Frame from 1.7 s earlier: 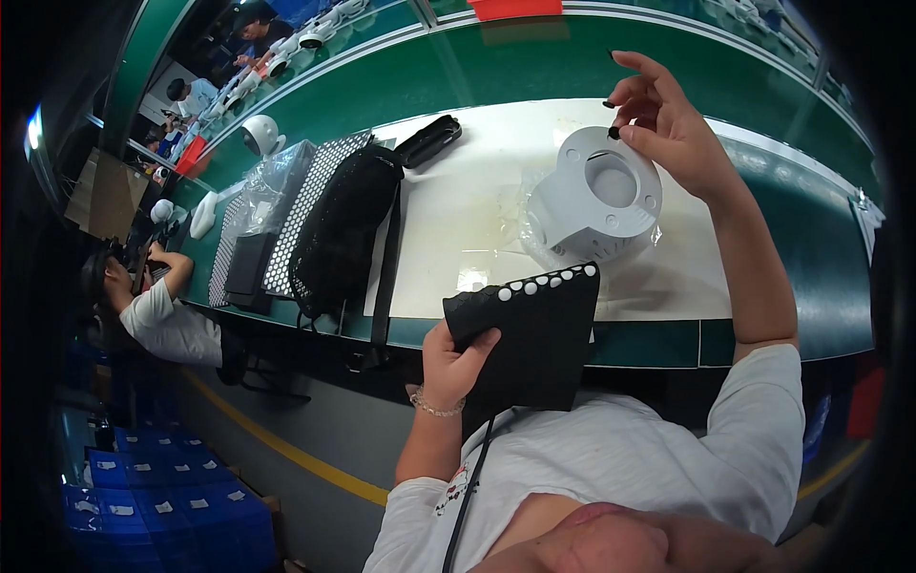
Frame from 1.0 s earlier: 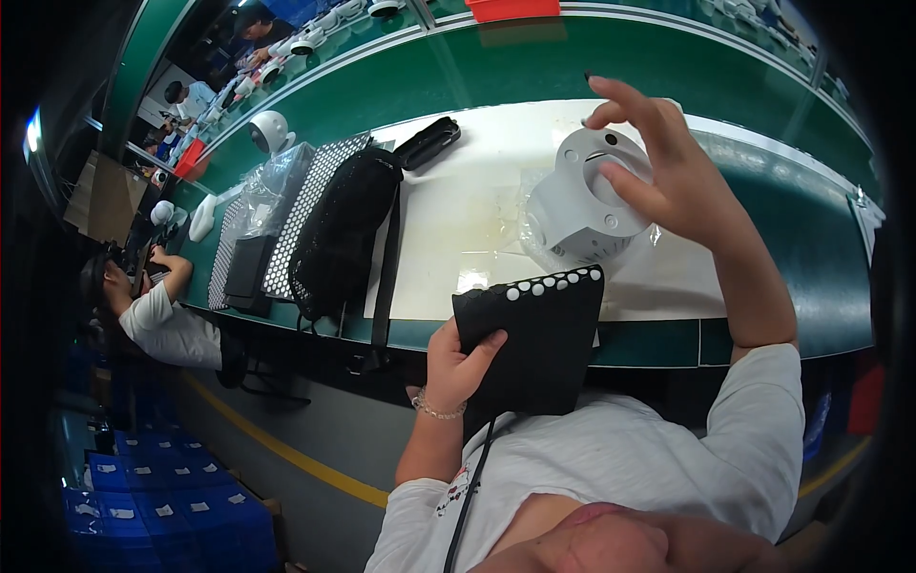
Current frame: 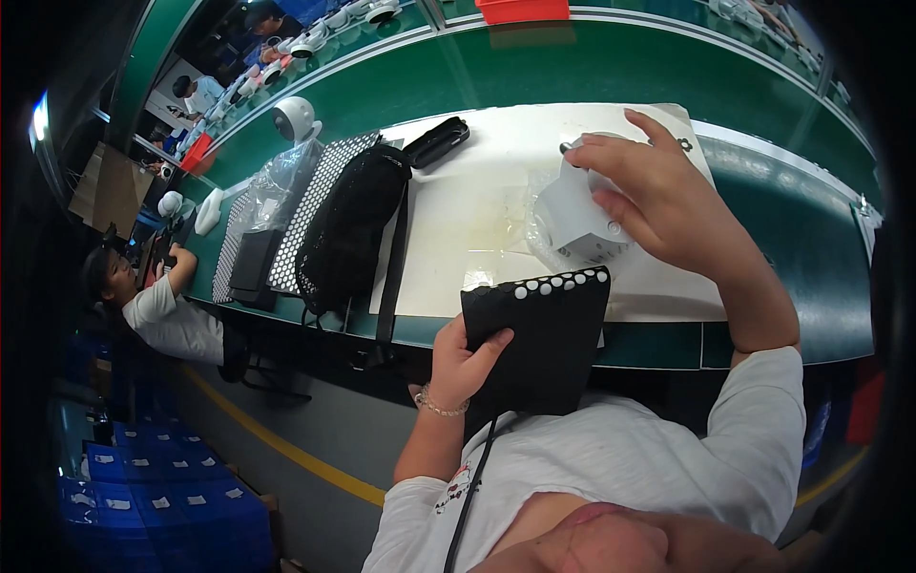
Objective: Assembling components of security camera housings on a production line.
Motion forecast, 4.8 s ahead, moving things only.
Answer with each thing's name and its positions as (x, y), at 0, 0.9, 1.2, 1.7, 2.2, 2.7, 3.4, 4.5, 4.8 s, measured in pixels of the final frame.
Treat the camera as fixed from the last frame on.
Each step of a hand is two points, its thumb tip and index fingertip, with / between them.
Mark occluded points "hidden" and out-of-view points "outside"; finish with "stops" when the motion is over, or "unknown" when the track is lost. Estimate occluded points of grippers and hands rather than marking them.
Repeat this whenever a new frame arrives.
white round camera housing: (584, 212) (584, 212) (584, 212) (584, 212) (584, 212) (584, 212) (609, 198) (786, 101) (786, 101)
black sheet of adhesive pads: (538, 340) (534, 338) (537, 341) (536, 368) (540, 339) (538, 337) (531, 339) (522, 335) (523, 334)
small black round pad: (577, 160) (575, 162) (575, 162) (575, 162) (575, 162) (575, 162) (561, 173) hidden hidden
small black round pad: (564, 149) (652, 208) (652, 208) (652, 206) hidden hidden (640, 219) hidden hidden
small black round pad: hidden hidden hidden hidden (634, 202) (610, 231) (594, 242) hidden hidden
left hand: (507, 333)/(503, 313) (504, 333)/(500, 314) (506, 335)/(503, 315) (511, 339)/(510, 319) (511, 335)/(510, 315) (507, 338)/(505, 318) (500, 339)/(497, 319) (488, 338)/(484, 315) unknown
right hand: (609, 195)/(584, 162) (663, 235)/(663, 208) (654, 242)/(641, 228) (506, 318)/(502, 308) (643, 207)/(644, 202) (626, 249)/(631, 231) (619, 168)/(619, 179) (628, 126)/(620, 121) (623, 123)/(617, 123)

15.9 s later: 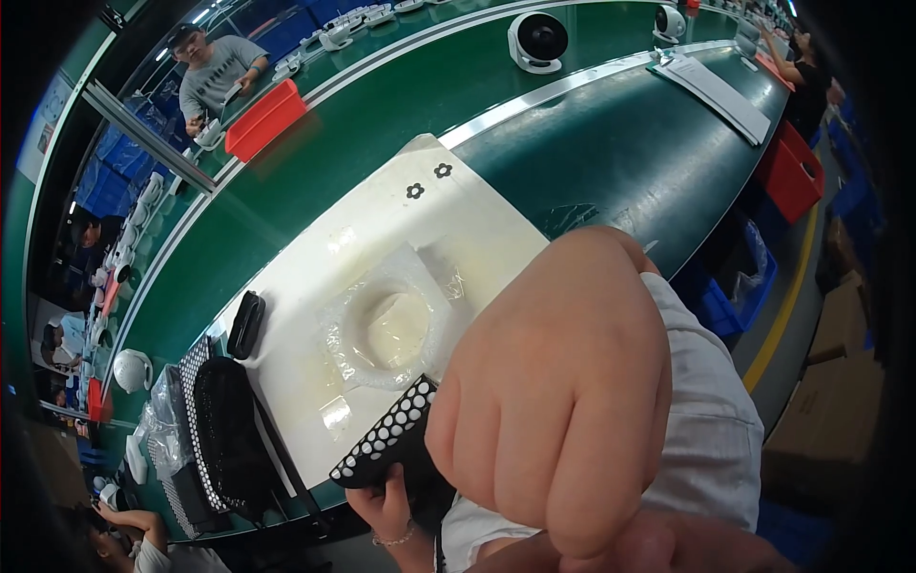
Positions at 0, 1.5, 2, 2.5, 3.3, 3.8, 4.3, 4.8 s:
black sheet of adhesive pads: (394, 441) (423, 434) (421, 435) (430, 427) (434, 428) hidden hidden hidden
left hand: (395, 467)/(377, 455) (407, 456)/(393, 446) (404, 458)/(390, 448) (411, 454)/(397, 441) (411, 451)/(397, 437) unknown
right hand: (600, 523)/(595, 521) (391, 181)/(385, 174) (376, 165)/(371, 174) (422, 147)/(431, 152) (461, 145)/(452, 143) (459, 147)/(453, 148) stops

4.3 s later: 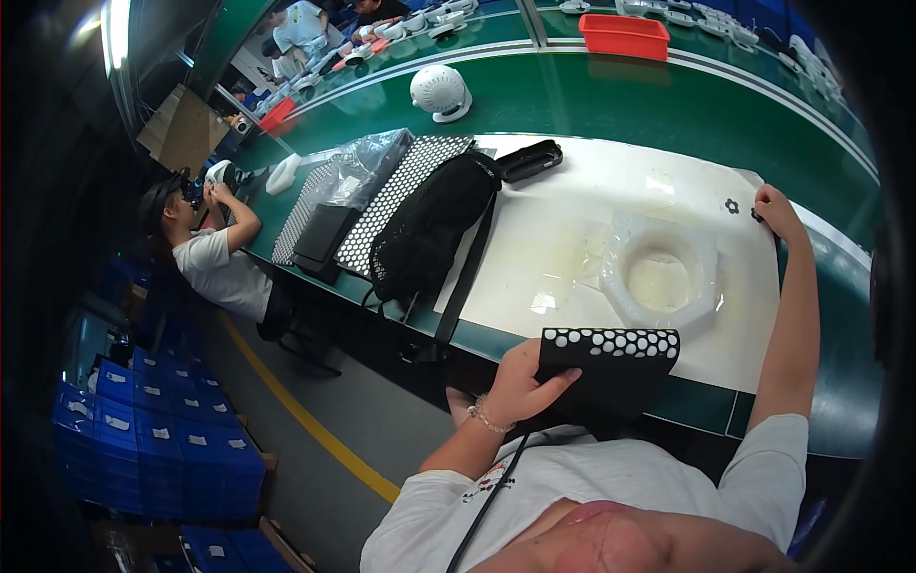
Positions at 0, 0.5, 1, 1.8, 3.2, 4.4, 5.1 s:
white round camera housing: (439, 92) (439, 92) (439, 92) (439, 92) (439, 92) (576, 83) (636, 169)
black sheet of adhesive pads: hidden hidden hidden (610, 374) (609, 374) (554, 335) (543, 349)
right hand: (759, 207)/(760, 206) (756, 206)/(760, 208) (757, 204)/(761, 207) (759, 204)/(761, 207) (760, 199)/(762, 200) (579, 129)/(585, 112) (673, 114)/(671, 111)

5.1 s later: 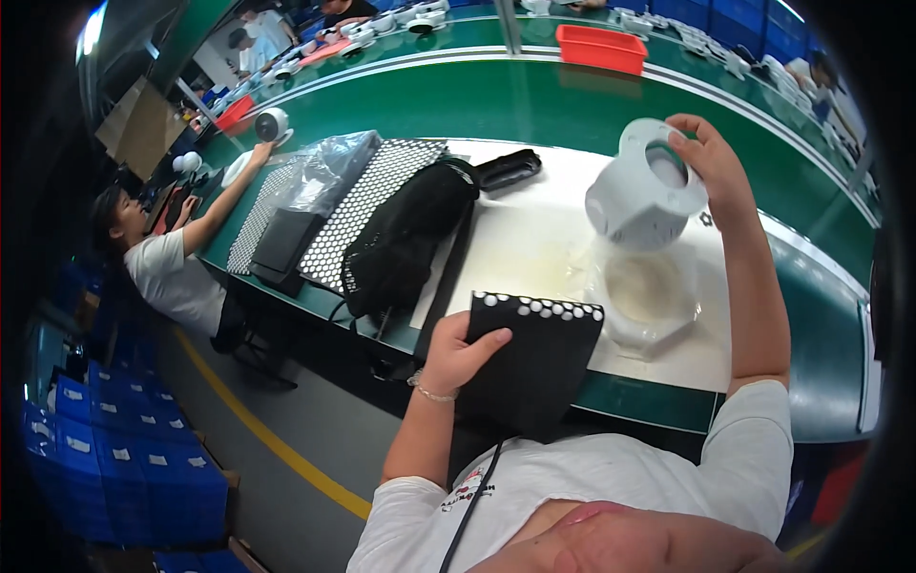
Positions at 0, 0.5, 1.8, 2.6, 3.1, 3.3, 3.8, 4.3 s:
white round camera housing: (644, 186) (674, 266) stops
black sheet of adhesive pads: (530, 361) (545, 367) (572, 399) (620, 379) (587, 378) stops
small black round pad: hidden hidden hidden hidden (685, 182) (673, 206) (682, 211) (682, 211)
small black round pad: hidden hidden hidden hidden (685, 148) (663, 171) (664, 195) (655, 217)
small black round pad: hidden hidden hidden (557, 378) (698, 120) (668, 134) (659, 159) (647, 160)
left hand: (505, 333)/(504, 320) (511, 345)/(509, 324) (571, 370)/(571, 351) (576, 379)/(579, 370) (564, 357)/(562, 345) (559, 356)/(555, 344) stops
right hand: (669, 132)/(664, 127) (684, 214)/(691, 217) (607, 368)/(602, 364) (591, 397)/(577, 388) (689, 191)/(696, 129) (682, 203)/(671, 139) (693, 219)/(670, 166) (668, 223)/(656, 168)

